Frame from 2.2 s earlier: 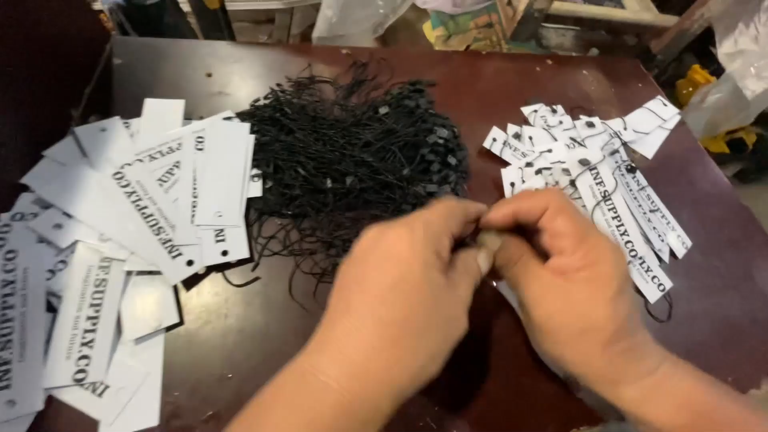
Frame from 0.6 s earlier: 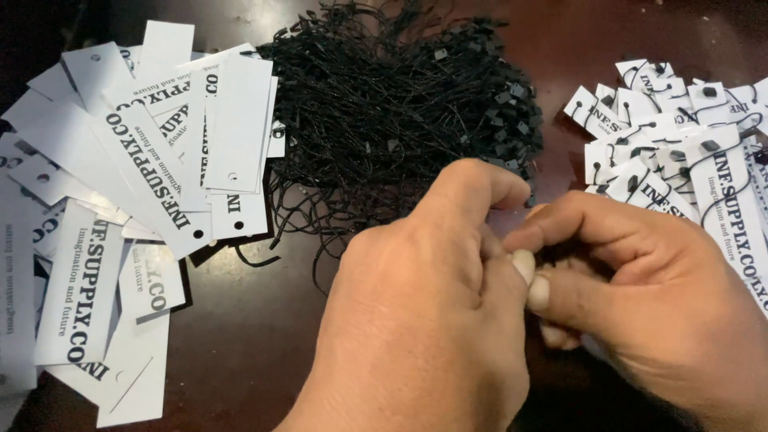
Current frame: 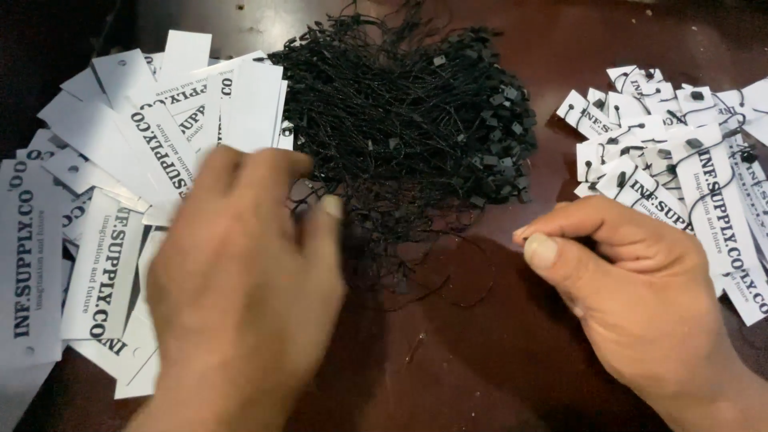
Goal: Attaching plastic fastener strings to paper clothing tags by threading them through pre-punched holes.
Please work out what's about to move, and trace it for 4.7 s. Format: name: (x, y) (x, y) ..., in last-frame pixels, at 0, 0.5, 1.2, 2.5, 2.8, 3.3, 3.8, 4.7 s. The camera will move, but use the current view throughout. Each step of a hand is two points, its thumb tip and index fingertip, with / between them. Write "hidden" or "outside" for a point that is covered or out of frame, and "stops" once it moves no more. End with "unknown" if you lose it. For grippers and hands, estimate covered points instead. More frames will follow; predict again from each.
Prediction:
white printed paper tag: (250, 108) (249, 97) (521, 301) (571, 217) (578, 233) (585, 325) (607, 346) (592, 280)
black fastener string: (523, 244) (546, 297) (544, 252) hidden hidden (576, 328) (584, 354) (493, 192)
left hand: (334, 199)/(308, 168) (231, 141)/(202, 159) (503, 319)/(511, 318) (602, 248)/(587, 209) (601, 247)/(594, 223) (567, 250)/(583, 243) (568, 259)/(559, 257) (434, 187)/(444, 195)
right hand: (528, 246)/(521, 239) (526, 249)/(523, 241) (579, 248)/(563, 242) (693, 215)/(689, 222) (568, 235)/(575, 237) (563, 249)/(574, 240) (552, 253)/(538, 273) (591, 212)/(603, 264)

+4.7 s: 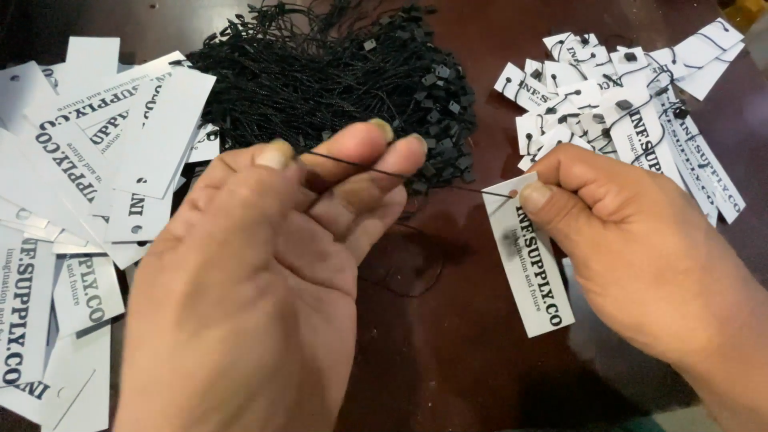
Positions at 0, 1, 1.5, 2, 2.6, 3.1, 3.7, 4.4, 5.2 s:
white printed paper tag: (528, 256) (588, 257) (550, 250) (498, 204) (536, 275) (579, 283) (529, 267) (642, 134) (598, 173)
black fastener string: (414, 179) (523, 199) (518, 191) (504, 192) (488, 193) (537, 214) (508, 222) (621, 90) (569, 130)
left hand: (334, 182)/(339, 190) (496, 246)/(474, 280) (493, 224)/(472, 258) (488, 237)/(485, 260) (500, 230)/(489, 253) (508, 252)/(515, 254) (507, 260)/(503, 261) (305, 224)/(309, 226) (293, 241)/(288, 229)
right hand: (525, 186)/(542, 237) (554, 161)/(515, 148) (534, 178)/(506, 177) (509, 209)/(473, 197) (526, 204)/(478, 215) (554, 212)/(523, 203) (524, 221)/(504, 207) (658, 84)/(640, 78) (433, 258)/(412, 214)

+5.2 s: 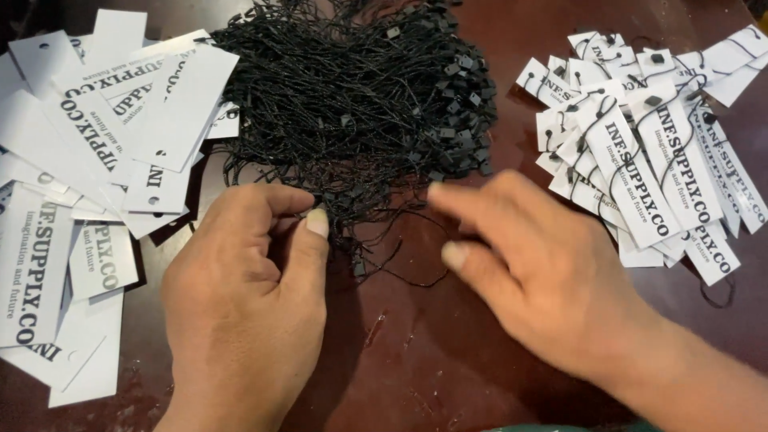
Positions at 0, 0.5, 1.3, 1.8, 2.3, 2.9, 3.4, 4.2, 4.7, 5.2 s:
left hand: (310, 221)/(305, 209) (318, 224)/(317, 221) (322, 224)/(324, 212) (340, 240)/(347, 231) (357, 234)/(350, 214) (356, 239)/(350, 230) (356, 239)/(352, 229) (357, 229)/(358, 198) (396, 217)/(394, 228) (404, 224)/(404, 238)
right hand: (449, 247)/(431, 202) (439, 215)/(441, 205) (365, 249)/(402, 268) (371, 244)/(399, 263) (423, 226)/(419, 222) (431, 214)/(422, 210) (442, 208)/(435, 209) (422, 217)/(424, 219) (441, 195)/(440, 199) (438, 210)/(443, 211)

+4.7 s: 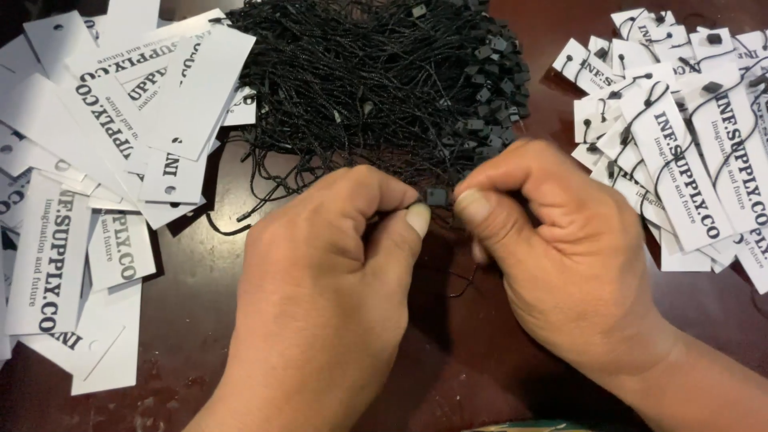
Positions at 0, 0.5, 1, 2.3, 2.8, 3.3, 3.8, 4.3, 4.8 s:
left hand: (416, 213)/(414, 225) (425, 222)/(425, 237) (386, 226)/(384, 192) (374, 238)/(370, 254) (377, 236)/(378, 245) (376, 240)/(381, 239) (382, 236)/(372, 242) (360, 218)/(350, 233) (370, 216)/(352, 217)
right hand: (466, 190)/(464, 194) (463, 208)/(468, 208) (472, 186)/(464, 174) (422, 220)/(425, 210) (431, 224)/(425, 223) (458, 210)/(448, 215) (470, 209)/(458, 202) (493, 209)/(473, 196) (508, 184)/(498, 146)

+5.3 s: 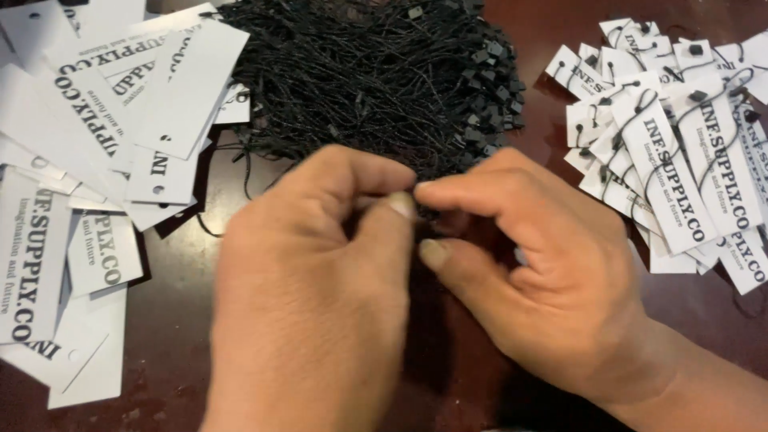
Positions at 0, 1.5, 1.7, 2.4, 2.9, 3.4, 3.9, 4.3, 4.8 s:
white printed paper tag: (194, 88) (194, 88) (194, 88) (194, 88) (194, 88) (194, 88) (103, 29) (444, 227) (518, 208)
black fastener string: (420, 202) (632, 132) (577, 123) (599, 316) (563, 345) (509, 217) (491, 227) (522, 293) (544, 343)
left hand: (378, 201)/(402, 192) (544, 189)/(541, 202) (520, 198)/(512, 219) (487, 233)/(472, 263) (488, 223)/(432, 307) (304, 163)/(254, 181) (86, 86)/(60, 107) (247, 153)/(216, 159) (427, 163)/(401, 166)
right hand: (446, 225)/(444, 195) (765, 94)/(751, 81) outside (532, 231)/(510, 213) (483, 272)/(482, 232) (516, 229)/(513, 218) (505, 226)/(502, 236) (536, 212)/(540, 206) (505, 208)/(508, 208)

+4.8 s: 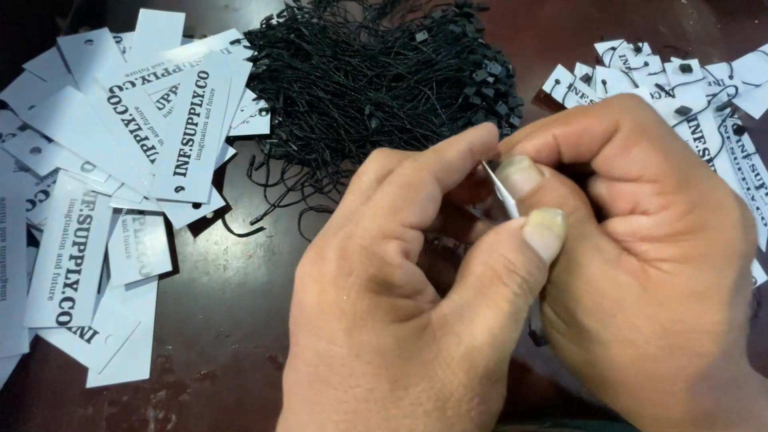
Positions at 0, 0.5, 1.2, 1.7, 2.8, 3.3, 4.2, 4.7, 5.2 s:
white printed paper tag: (510, 206) (484, 240) (501, 255) (583, 223) (574, 211) (600, 236) (566, 240) (537, 262) (674, 186)
black fastener string: (535, 330) (522, 281) (483, 212) (526, 178) (548, 190) (554, 185) (522, 203) (496, 221) (651, 128)
left hand: (429, 166)/(406, 168) (459, 188)/(439, 192) (406, 157)/(397, 179) (315, 140)/(321, 176) (512, 223)/(480, 265) (521, 223)/(503, 257) (510, 214)/(496, 250) (489, 230)/(470, 275) (407, 208)/(399, 208)
right hand: (500, 208)/(502, 207) (496, 205)/(501, 213) (502, 206)/(487, 211) (571, 157)/(557, 159) (556, 191)/(529, 166) (569, 193)/(530, 166) (535, 207)/(502, 200) (531, 212)/(500, 220) (701, 122)/(707, 110)

